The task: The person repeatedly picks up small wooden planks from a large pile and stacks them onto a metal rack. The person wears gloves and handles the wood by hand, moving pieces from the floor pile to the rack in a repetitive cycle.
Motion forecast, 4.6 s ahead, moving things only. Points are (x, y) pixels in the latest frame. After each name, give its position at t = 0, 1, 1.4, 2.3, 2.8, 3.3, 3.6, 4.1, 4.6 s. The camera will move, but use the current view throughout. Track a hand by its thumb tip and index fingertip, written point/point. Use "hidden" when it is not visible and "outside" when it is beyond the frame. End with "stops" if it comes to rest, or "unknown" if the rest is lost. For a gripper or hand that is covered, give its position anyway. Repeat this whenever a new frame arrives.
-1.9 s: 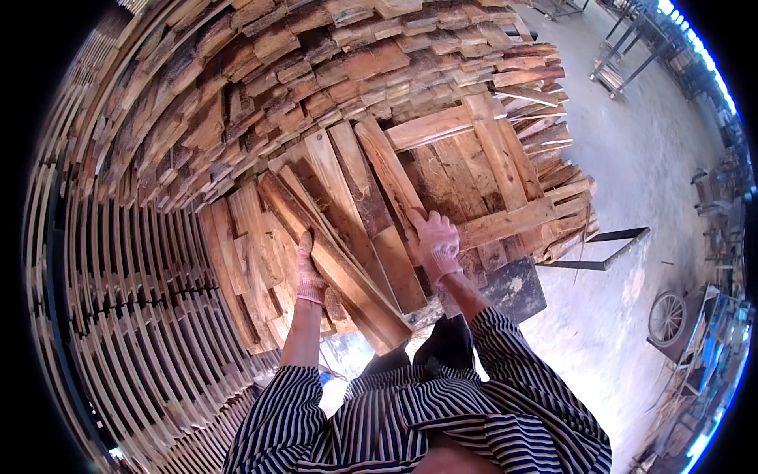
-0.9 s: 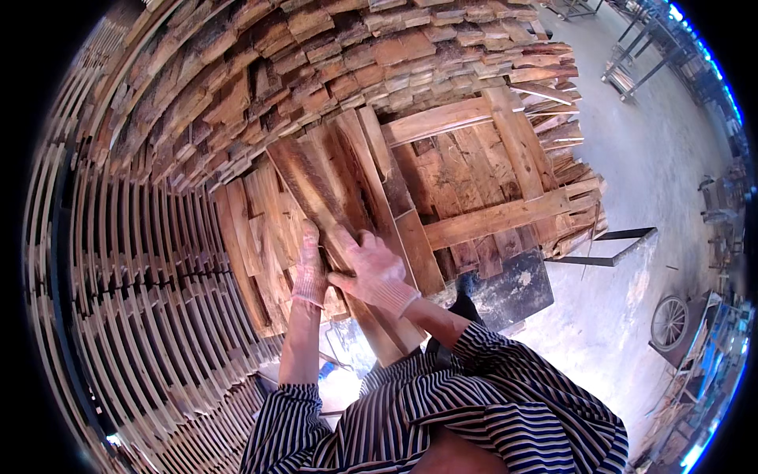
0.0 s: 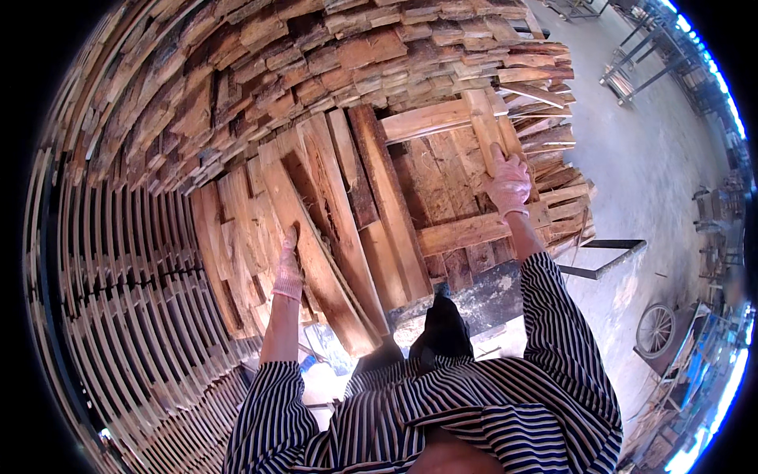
long pale plank: (495, 154) (381, 200) (381, 199) (381, 199) (381, 199) hidden hidden hidden hidden
light tan plank: (317, 255) (311, 257) (311, 253) (311, 250) (418, 187) (402, 188) (373, 215) hidden hidden
pale-edged wooden plank: (343, 225) (343, 225) (343, 225) (340, 224) (337, 224) (334, 207) (286, 233) (284, 169) (260, 167)
left hand: (291, 226)/(305, 223) (288, 233)/(298, 225) (283, 230)/(297, 222) (274, 226)/(292, 224) (369, 219)/(325, 203) (341, 244)/(319, 212) (300, 238)/(301, 199) (263, 186)/(260, 155) (257, 184)/(250, 153)
right hand: (484, 175)/(497, 149) (379, 208)/(402, 192) (332, 232)/(351, 198) (309, 255)/(327, 209) (412, 222)/(428, 184) (385, 217)/(382, 169) (347, 228)/(314, 200) (283, 165)/(270, 144) (452, 231)/(473, 198)

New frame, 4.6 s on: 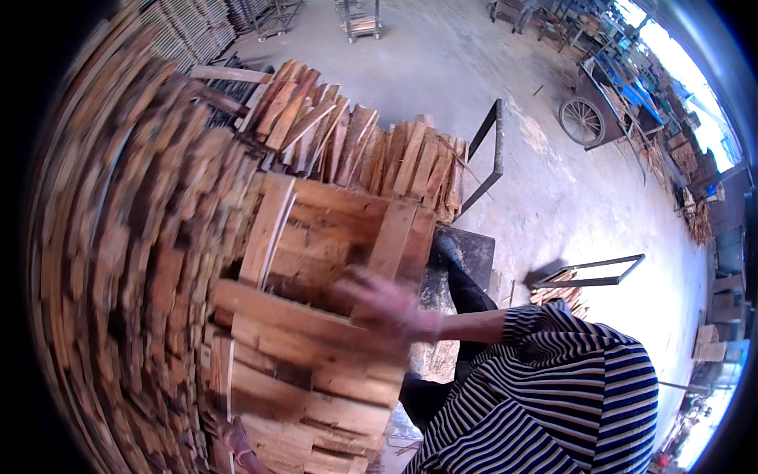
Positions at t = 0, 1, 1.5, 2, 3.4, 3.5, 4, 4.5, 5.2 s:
bundle of rough planks: hidden (426, 155) (425, 152) (433, 148) (430, 65) (414, 53) (277, 94) (222, 231) (310, 369)
short tan plank: hidden hidden hidden hidden hidden hidden hidden (305, 219) (315, 263)
left hand: (233, 410)/(204, 397) (398, 191)/(400, 210) (402, 199)/(407, 206) (424, 184)/(420, 195) (479, 153)/(445, 163) (475, 152)/(437, 161) (337, 189)/(290, 172) (261, 285)/(261, 271) (286, 381)/(291, 364)
right hand: (361, 321)/(344, 285) (442, 190)/(444, 191) (423, 176)/(441, 178) (432, 176)/(449, 176) (454, 114)/(436, 128) (446, 113)/(424, 121) (339, 197)/(297, 158) (330, 245)/(290, 195) (336, 282)/(328, 239)

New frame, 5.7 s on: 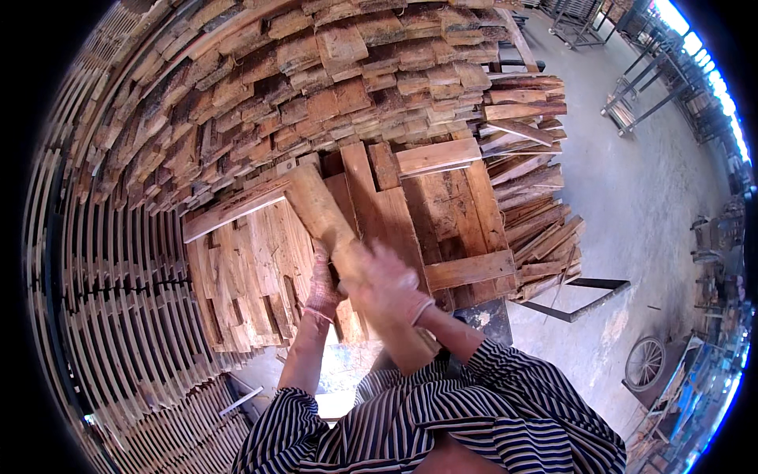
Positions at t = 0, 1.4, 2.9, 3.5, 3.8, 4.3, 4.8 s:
bundle of rough planks: (355, 267) (375, 266) (440, 219) hidden hidden hidden hidden
knotted orange plank: (516, 166) (516, 166) (516, 166) (516, 166) (518, 169) (536, 212) (541, 234)
left hand: (318, 238)/(345, 235) (345, 227)/(361, 225) (464, 229)/(457, 220) (495, 188)/(481, 176) (494, 192)/(486, 181) (511, 205)/(516, 180) (506, 183)/(505, 173)
right hand: (355, 280)/(373, 235) (413, 204)/(421, 181) (452, 307)/(440, 303) (532, 261)/(528, 260) (523, 195)/(521, 200) (529, 225)/(524, 225) (527, 245)/(524, 245)

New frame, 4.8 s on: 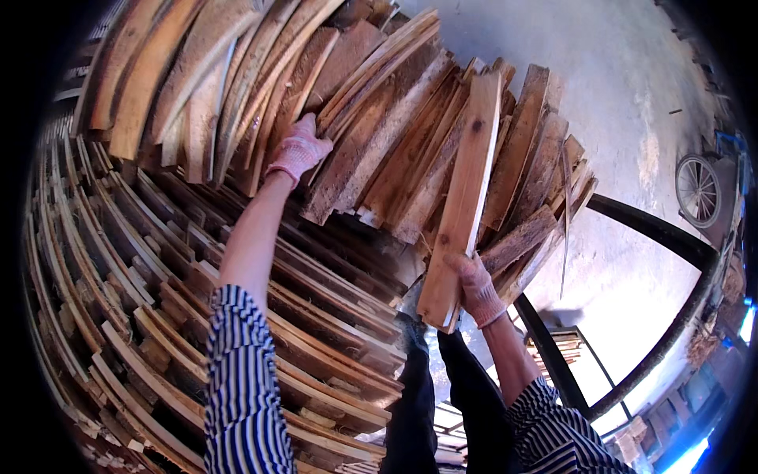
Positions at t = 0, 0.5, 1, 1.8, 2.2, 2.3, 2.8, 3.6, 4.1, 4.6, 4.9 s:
knotted orange plank: (464, 199) (478, 225) hidden hidden hidden hidden hidden (197, 446) outside outside outside
bundle of narrow planks: (373, 77) (448, 222) outside hidden outside outside outside outside outside outside outside
left hand: (322, 144)/(308, 126) (482, 240)/(437, 222) outside unknown
right hand: (442, 259)/(442, 242) (467, 270)/(453, 258) outside unknown

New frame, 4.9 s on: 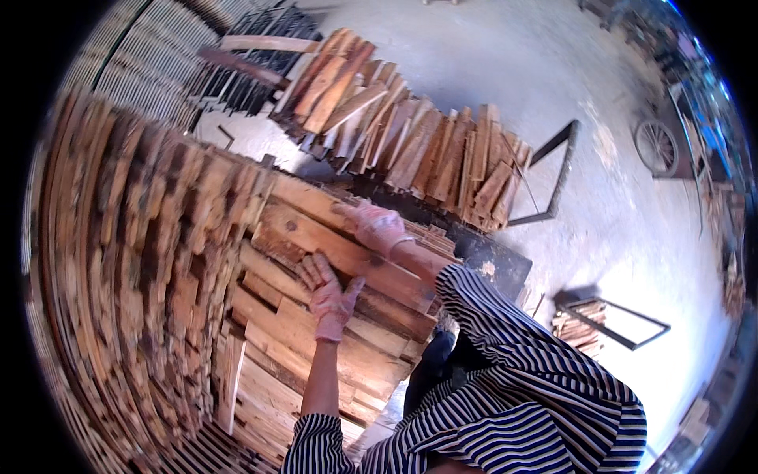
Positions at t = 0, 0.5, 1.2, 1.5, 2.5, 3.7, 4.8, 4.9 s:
bundle of yellowish planks: hidden (482, 126) (458, 151) (460, 149) (483, 163) (220, 250) (337, 343) (316, 357)
left hand: (362, 279)/(315, 250) (413, 153)/(399, 147) (448, 188)/(426, 184) (453, 189)/(430, 184) (490, 172)/(485, 187) (278, 355)/(247, 285) (297, 348)/(304, 326) (290, 361)/(294, 337)
right hand: (355, 221)/(344, 205) (463, 194)/(464, 185) (499, 219)/(499, 212) (494, 213)/(494, 205) (485, 175)/(473, 179) (326, 347)/(298, 258) (331, 331)/(303, 291) (335, 376)/(299, 333)

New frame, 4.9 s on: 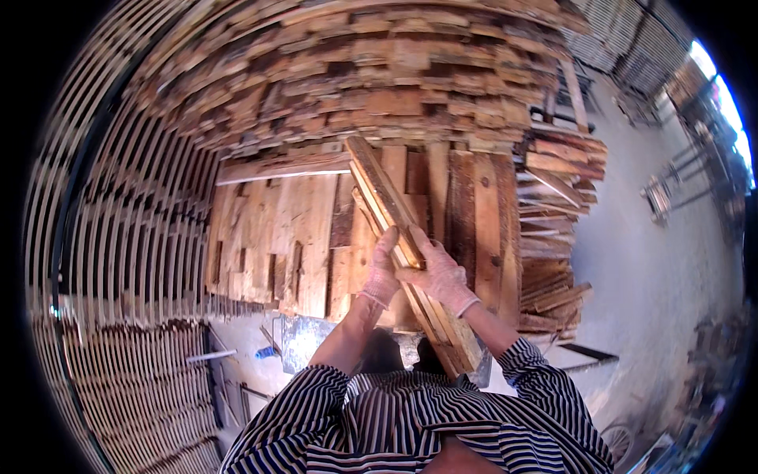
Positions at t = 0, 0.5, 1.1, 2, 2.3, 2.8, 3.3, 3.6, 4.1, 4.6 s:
bundle of yellowish planks: (409, 249) (370, 217) (386, 219) (407, 190) (422, 181) (429, 162) (429, 162) (429, 162) hidden hidden
narrow bark-faced plank: (397, 275) (302, 260) (268, 174) (274, 171) (284, 172) (287, 165) hidden hidden hidden hidden
brown wooden plank: (564, 297) (564, 297) (564, 297) (564, 297) (564, 297) (564, 297) (564, 297) (564, 297) (565, 294) (558, 311)
left hand: (392, 227)/(407, 222) (270, 217)/(293, 218) (297, 185)/(298, 153) (266, 180)/(274, 158) (267, 181)/(274, 157) (261, 182)/(266, 150) (476, 195)/(491, 162) (543, 281)/(548, 268) (542, 312)/(542, 298) (534, 326)/(532, 319)
right hand: (407, 272)/(423, 225) (395, 247)/(385, 203) (399, 235)/(388, 196) (412, 203)/(402, 168) (420, 188)/(406, 158) (382, 206)/(385, 170) (518, 338)/(539, 328) (528, 356)/(540, 350) (508, 350)/(514, 349) (543, 316)/(537, 323)

